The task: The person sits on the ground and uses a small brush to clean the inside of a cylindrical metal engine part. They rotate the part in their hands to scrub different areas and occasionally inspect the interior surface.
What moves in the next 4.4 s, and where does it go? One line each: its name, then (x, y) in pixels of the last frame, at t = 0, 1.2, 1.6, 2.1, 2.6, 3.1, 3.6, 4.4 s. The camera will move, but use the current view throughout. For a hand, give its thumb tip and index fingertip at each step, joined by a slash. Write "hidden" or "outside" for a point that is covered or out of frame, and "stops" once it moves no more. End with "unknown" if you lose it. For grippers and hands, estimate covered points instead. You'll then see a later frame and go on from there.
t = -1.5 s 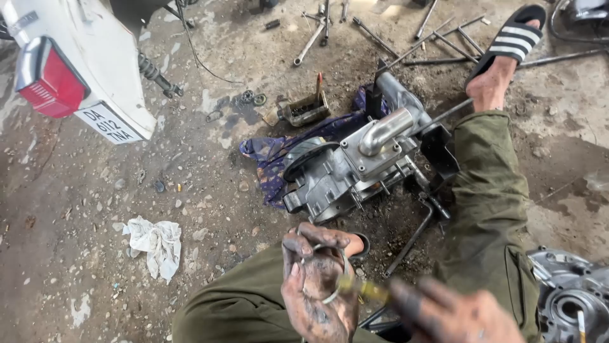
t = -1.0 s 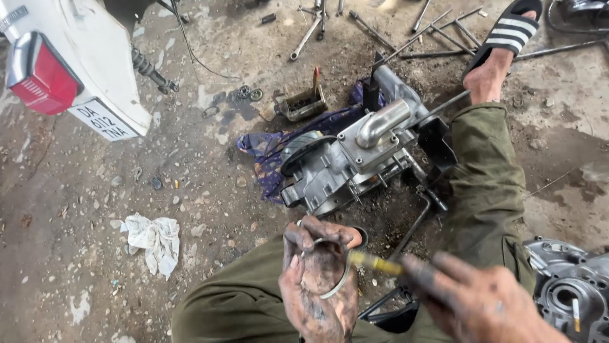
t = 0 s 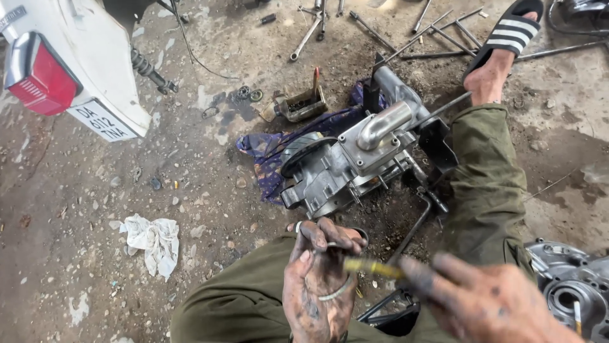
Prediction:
yellow-handled wire brush: (388, 272) (377, 296) (378, 296) (387, 279) (382, 294) (386, 268) (378, 291) (386, 299)
left hand: (311, 255)/(324, 251) (313, 254)/(322, 252) (314, 252)/(324, 251) (309, 253)/(319, 252) (311, 255)/(321, 250) (314, 251)/(324, 248) (318, 248)/(323, 232) (293, 259)/(328, 259)
right hand: (424, 306)/(398, 269) (427, 305)/(393, 280) (430, 307)/(398, 278) (427, 305)/(398, 270) (421, 306)/(398, 273) (426, 296)/(401, 263) (416, 303)/(394, 270) (410, 316)/(397, 278)

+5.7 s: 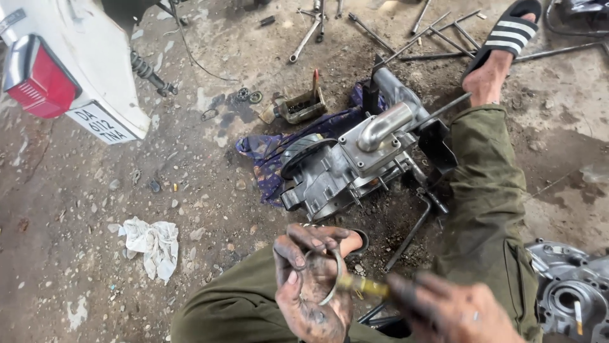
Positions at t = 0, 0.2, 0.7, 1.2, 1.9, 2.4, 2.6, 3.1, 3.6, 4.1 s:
metal snap ring: (318, 276) (319, 298) (338, 269) (346, 270) (314, 272) (323, 274) (318, 268) (319, 270) (320, 267) (325, 277)
yellow-handled wire brush: (381, 290) (381, 287) (393, 247) (399, 231) (381, 273) (383, 261) (386, 260) (376, 287) (383, 266) (376, 303)
left hand: (302, 272)/(307, 266) (300, 306)/(301, 288) (315, 274)/(320, 263) (303, 282)/(326, 255) (289, 263)/(297, 258) (297, 262)/(306, 257) (294, 250)/(299, 246) (309, 243)/(302, 241) (311, 244)/(301, 240) (317, 244)/(308, 240)
right hand: (403, 311)/(388, 270) (402, 306)/(389, 272) (369, 276)/(378, 261) (370, 260)/(386, 251) (403, 293)/(388, 263) (418, 303)/(394, 265) (418, 301)/(392, 263) (417, 290)/(390, 262) (419, 302)/(391, 264) (429, 310)/(397, 269)

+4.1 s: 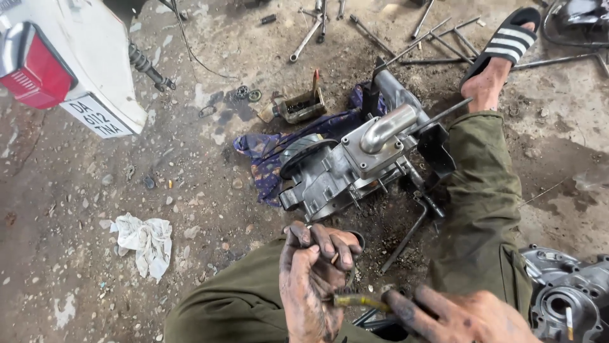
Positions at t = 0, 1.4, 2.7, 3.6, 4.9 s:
metal snap ring: (326, 276) (327, 275) (314, 281) (315, 275) (325, 277)
yellow-handled wire brush: (376, 303) (378, 299) (384, 290) (383, 271) (370, 305)
left hand: (318, 243)/(310, 239) (321, 245)/(314, 240) (298, 265)/(285, 266) (295, 255)/(288, 252) (312, 253)/(303, 248)
right hand: (428, 310)/(397, 269) (419, 310)/(396, 270) (420, 311)/(396, 278) (411, 307)/(389, 272) (404, 317)/(388, 276)

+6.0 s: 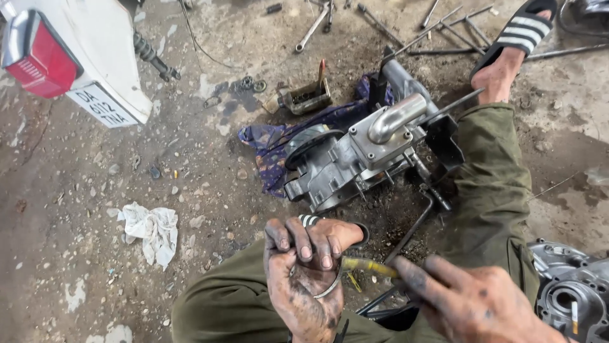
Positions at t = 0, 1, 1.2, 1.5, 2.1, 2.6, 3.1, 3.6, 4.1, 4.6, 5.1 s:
metal snap ring: (317, 272) (344, 262) (360, 261) (368, 256) (334, 240) (328, 242) (323, 251) (321, 259) (322, 264) (345, 262) (308, 259)
yellow-handled wire brush: (385, 271) (401, 233) (416, 228) (418, 219) (403, 235) (387, 251) (386, 258) (384, 263) (382, 287) (374, 276) (394, 267)
left hand: (296, 256)/(287, 256) (319, 256)/(313, 255) (331, 252)/(348, 235) (350, 240)/(376, 228) (316, 230)/(333, 215) (311, 223)/(320, 218) (305, 237)/(314, 233) (303, 250)/(312, 248) (307, 250)/(313, 243) (323, 249)/(332, 247) (289, 241)/(298, 239)
right hand: (417, 305)/(395, 271) (374, 258)/(385, 245) (384, 250)/(400, 238) (391, 242)/(402, 230) (402, 252)/(397, 240) (393, 263)/(387, 253) (401, 280)/(392, 248) (407, 296)/(388, 262) (419, 294)/(392, 263) (407, 300)/(383, 270) (421, 292)/(399, 258)

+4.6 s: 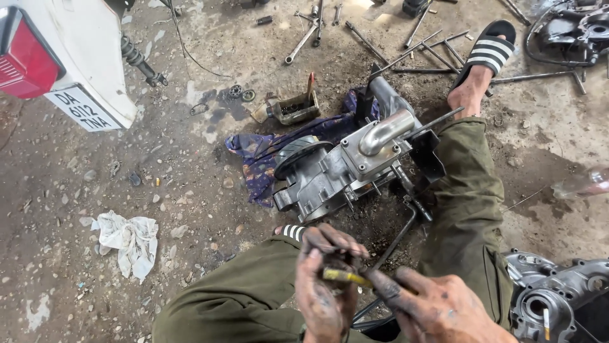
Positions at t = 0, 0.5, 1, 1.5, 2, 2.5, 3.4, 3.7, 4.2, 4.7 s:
metal snap ring: (338, 267) (301, 265) (350, 257) (370, 255) (352, 248) (349, 259) (350, 266) (345, 266) (347, 267) (338, 273)
yellow-handled wire brush: (364, 281) (382, 272) (388, 240) (398, 223) (394, 223) (376, 253) (358, 289) (358, 271) (359, 274) (347, 300)
left hand: (316, 255)/(326, 252) (282, 247)/(291, 245) (323, 252)/(335, 238) (356, 245)/(380, 223) (318, 233)/(363, 216) (291, 263)/(371, 225) (295, 291)/(366, 242) (294, 294)/(364, 227) (318, 290)/(368, 243) (354, 296)/(381, 290)
right hand: (396, 304)/(373, 275) (408, 296)/(387, 263) (364, 261)/(380, 253) (384, 238)/(382, 226) (403, 244)/(397, 218) (389, 289)/(376, 257) (377, 306)/(369, 261) (375, 307)/(365, 263) (378, 299)/(365, 262) (379, 293)/(367, 251)

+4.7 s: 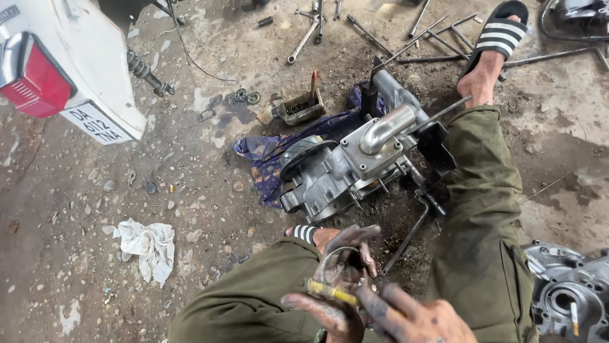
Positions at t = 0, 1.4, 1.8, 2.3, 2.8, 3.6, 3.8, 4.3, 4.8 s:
metal snap ring: (343, 272) (355, 259) (340, 257) (350, 259) (348, 261) (365, 238) (371, 243) (364, 255) (367, 255)
yellow-handled wire brush: (352, 300) (362, 283) (358, 289) (366, 264) (380, 249) (412, 226) (420, 231) (406, 262) (415, 259)
left hand: (359, 295)/(386, 289) (298, 265)/(372, 220) (272, 278)/(355, 227) (327, 275)/(368, 218) (288, 259)/(365, 214) (340, 238)/(350, 226) (350, 239)/(354, 229) (346, 246)/(351, 251) (352, 245)/(351, 251)
right hand: (386, 292)/(370, 250) (385, 308)/(370, 273) (381, 311)/(366, 272) (386, 300)/(371, 263) (393, 278)/(387, 239) (388, 242)/(400, 237) (395, 244)/(410, 243) (392, 267)/(403, 257) (391, 262)/(406, 263)

